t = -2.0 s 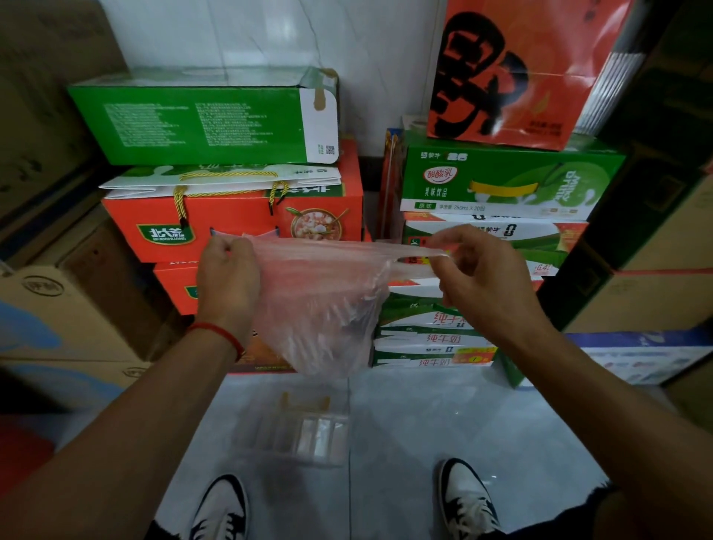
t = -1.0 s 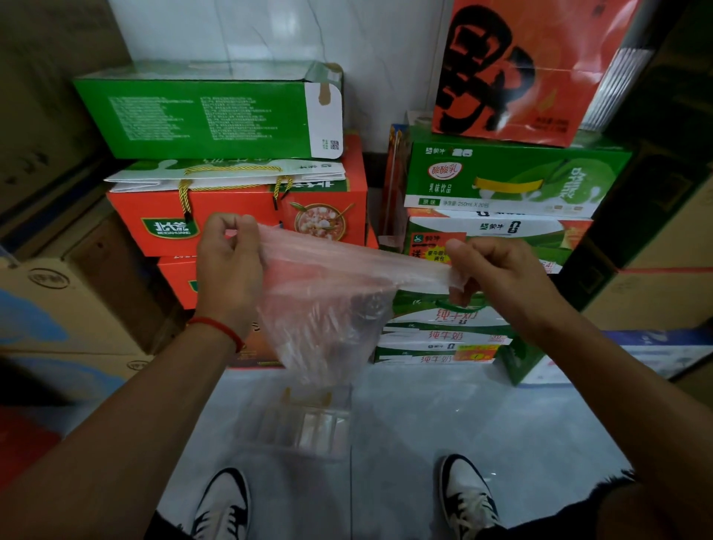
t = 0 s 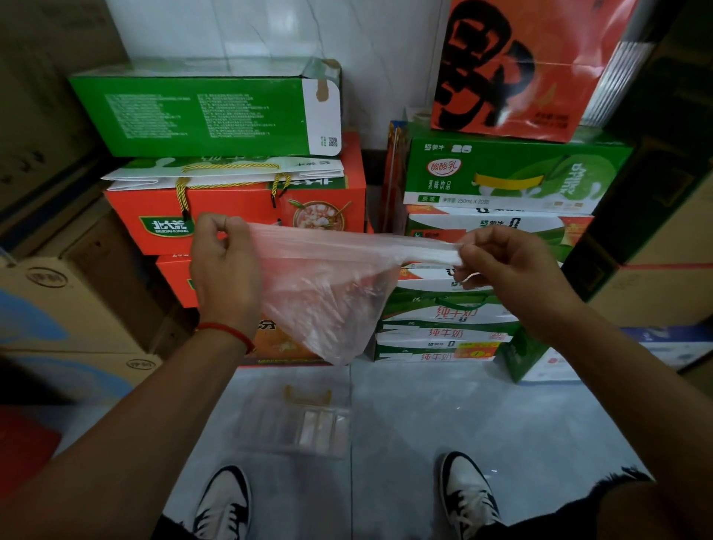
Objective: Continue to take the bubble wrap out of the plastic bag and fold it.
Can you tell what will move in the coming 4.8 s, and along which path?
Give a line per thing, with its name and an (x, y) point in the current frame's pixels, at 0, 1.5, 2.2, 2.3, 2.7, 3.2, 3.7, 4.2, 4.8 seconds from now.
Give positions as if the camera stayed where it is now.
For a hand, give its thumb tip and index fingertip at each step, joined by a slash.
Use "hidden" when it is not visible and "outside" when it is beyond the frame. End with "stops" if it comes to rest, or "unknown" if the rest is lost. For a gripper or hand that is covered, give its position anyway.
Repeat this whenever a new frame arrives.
thin translucent plastic bag: (326, 281) (360, 305) (337, 297) (336, 299) (347, 295) (332, 293) (330, 285) (324, 277) (320, 277)
left hand: (236, 213)/(244, 231) (310, 247)/(318, 258) (277, 232)/(273, 274) (264, 230)/(261, 274) (303, 228)/(291, 268) (255, 228)/(266, 251) (243, 211)/(251, 237) (237, 209)/(250, 232) (228, 219)/(240, 235)
right hand: (467, 250)/(459, 251) (433, 248)/(421, 265) (397, 270)/(383, 302) (410, 270)/(416, 328) (458, 249)/(467, 313) (453, 272)/(453, 297) (460, 263)/(454, 284) (465, 267)/(453, 262) (466, 254)/(459, 261)

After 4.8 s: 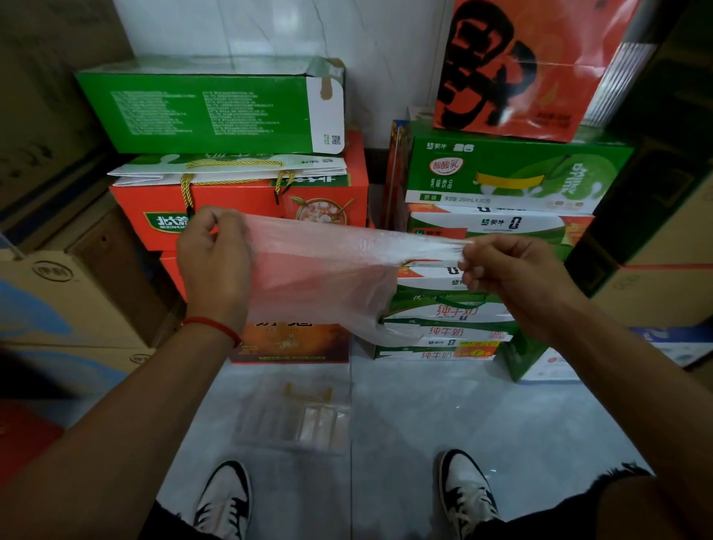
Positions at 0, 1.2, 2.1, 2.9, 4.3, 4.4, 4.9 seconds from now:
thin translucent plastic bag: (323, 273) (392, 278) (381, 283) (379, 290) (373, 273) (376, 275) (381, 289)
left hand: (233, 215)/(244, 230) (304, 225)/(325, 247) (319, 272)/(310, 241) (318, 268)/(328, 261) (334, 269)/(345, 271) (328, 267)/(332, 263) (335, 273)/(337, 255)
right hand: (467, 251)/(460, 258) (442, 217)/(434, 250) (437, 264)/(435, 252) (431, 267)/(435, 266) (413, 270)/(415, 250) (417, 265)/(421, 240) (425, 261)/(426, 247)

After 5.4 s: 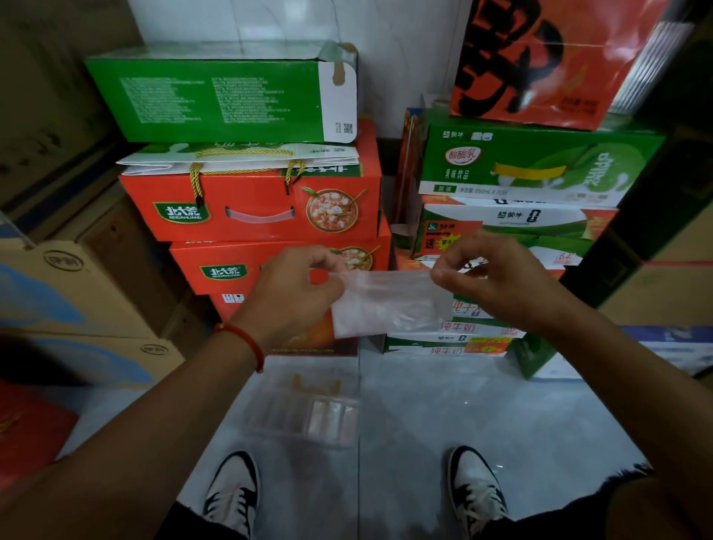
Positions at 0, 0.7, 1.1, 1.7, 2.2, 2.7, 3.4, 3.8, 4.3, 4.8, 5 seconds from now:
thin translucent plastic bag: (389, 301) (424, 317) (419, 315) (412, 312) (409, 301) (410, 284) (404, 277) (392, 269) (395, 289) (395, 271) (383, 264)
left hand: (343, 278)/(347, 279) (378, 314)/(382, 283) (377, 307)/(378, 271) (361, 281)/(363, 269) (364, 268)/(363, 252) (377, 303)/(379, 297) (376, 291)/(378, 291) (358, 280)/(365, 269) (357, 270)/(373, 243) (363, 279)/(378, 271) (359, 246)/(369, 261)
right hand: (434, 273)/(439, 277) (412, 269)/(414, 269) (404, 274)/(406, 272) (417, 247)/(414, 260) (393, 286)/(390, 273) (398, 278)/(396, 268) (395, 276)/(390, 268) (416, 275)/(395, 252) (389, 287)/(392, 257) (385, 277)/(404, 238) (373, 264)/(389, 238)

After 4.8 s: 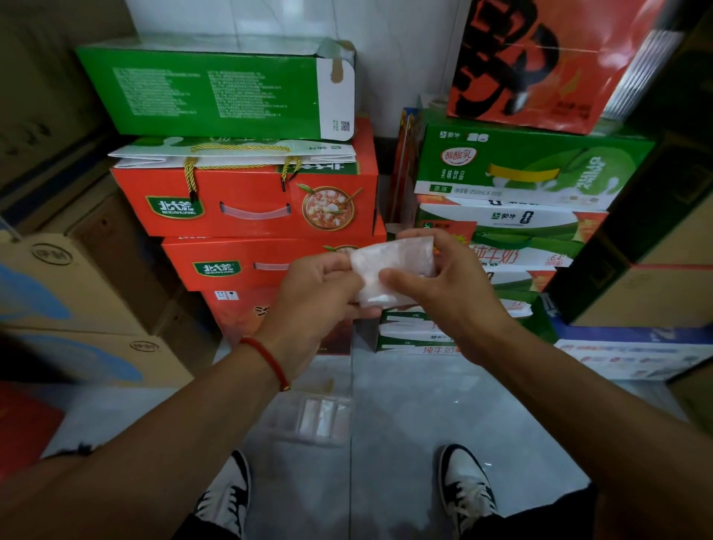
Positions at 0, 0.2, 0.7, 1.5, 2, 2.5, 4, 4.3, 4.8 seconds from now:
thin translucent plastic bag: (391, 269) (380, 262) (372, 245) (371, 238) (363, 241) (356, 238) (354, 239) (352, 236) (356, 229)
left hand: (359, 277)/(375, 269) (356, 244)/(365, 259) (347, 222)/(344, 250) (347, 205)/(346, 233) (327, 203)/(340, 236) (317, 195)/(329, 229) (330, 243)/(332, 233) (330, 237)/(328, 229) (342, 239)/(331, 212)
right hand: (382, 275)/(400, 237) (370, 262)/(386, 236) (357, 208)/(370, 238) (375, 191)/(355, 220) (356, 206)/(356, 222) (384, 197)/(364, 238) (374, 245)/(383, 220) (374, 241)/(389, 219) (378, 236)/(374, 225)

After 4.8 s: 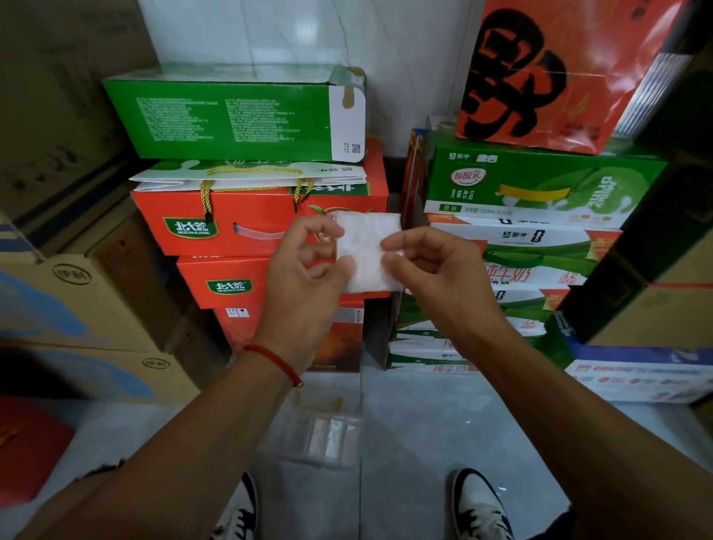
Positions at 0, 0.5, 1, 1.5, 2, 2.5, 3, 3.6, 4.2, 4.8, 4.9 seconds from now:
thin translucent plastic bag: (368, 252) (383, 279) (398, 274) (403, 302) (387, 277) (378, 271) (391, 288) (403, 280) (387, 292) (399, 269) (401, 270)
left hand: (353, 261)/(342, 235) (358, 275)/(364, 230) (380, 290)/(379, 272) (380, 298)/(383, 287) (356, 260)/(369, 268) (353, 251)/(368, 255) (390, 264)/(396, 277) (392, 246)/(421, 265) (403, 317)/(424, 322) (395, 284)/(398, 305) (394, 268)/(394, 289)
right hand: (389, 258)/(385, 247) (378, 274)/(405, 201) (387, 273)/(390, 252) (390, 264)/(391, 270) (397, 254)/(386, 256) (412, 242)/(396, 247) (415, 252)/(396, 234) (411, 242)/(403, 245) (397, 259)/(388, 276) (396, 244)/(396, 257) (392, 250)/(394, 260)

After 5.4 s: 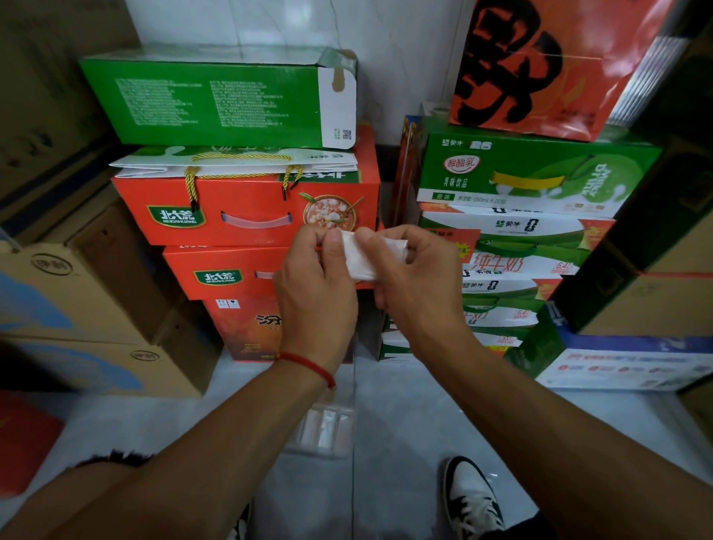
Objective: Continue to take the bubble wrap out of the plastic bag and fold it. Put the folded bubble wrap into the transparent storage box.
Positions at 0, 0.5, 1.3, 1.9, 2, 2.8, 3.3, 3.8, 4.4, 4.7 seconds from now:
thin translucent plastic bag: (369, 255) (362, 252) (386, 251) (378, 247) (379, 252) (387, 269) (377, 269) (321, 273) (275, 297) (321, 378)
left hand: (331, 229)/(339, 252) (323, 224)/(331, 247) (360, 263)/(368, 261) (355, 264)/(366, 239) (351, 264)/(369, 245) (370, 270)/(373, 261) (354, 258)/(355, 261) (292, 268)/(294, 272) (252, 301)/(258, 301) (244, 372)/(258, 343)
right hand: (364, 228)/(369, 249) (385, 230)/(364, 254) (404, 268)/(390, 256) (405, 261)/(382, 243) (417, 257)/(385, 249) (386, 269)/(390, 268) (394, 261)/(388, 268) (355, 271)/(352, 281) (293, 287)/(294, 295) (327, 363)/(330, 364)

